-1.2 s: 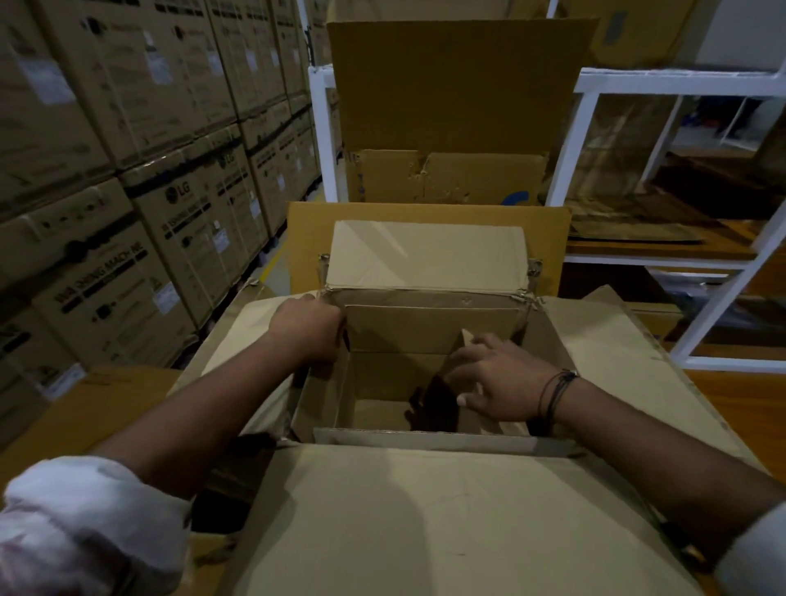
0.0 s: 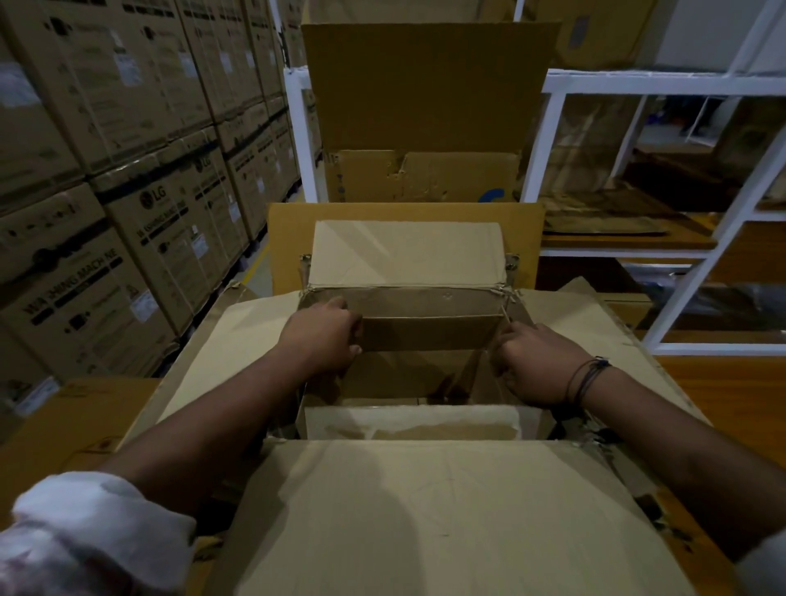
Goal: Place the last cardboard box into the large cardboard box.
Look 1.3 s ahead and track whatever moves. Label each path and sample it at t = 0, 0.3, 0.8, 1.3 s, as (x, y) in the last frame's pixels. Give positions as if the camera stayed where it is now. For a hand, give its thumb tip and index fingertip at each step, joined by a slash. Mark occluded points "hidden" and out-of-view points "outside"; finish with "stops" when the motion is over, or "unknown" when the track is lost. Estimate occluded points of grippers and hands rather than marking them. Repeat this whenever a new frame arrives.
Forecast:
left hand: (362, 346)/(358, 330) (366, 352)/(362, 329) (365, 341)/(360, 312) (367, 325)/(361, 308)
right hand: (503, 370)/(492, 373) (494, 379)/(492, 371) (491, 411)/(487, 383) (480, 394)/(477, 374)

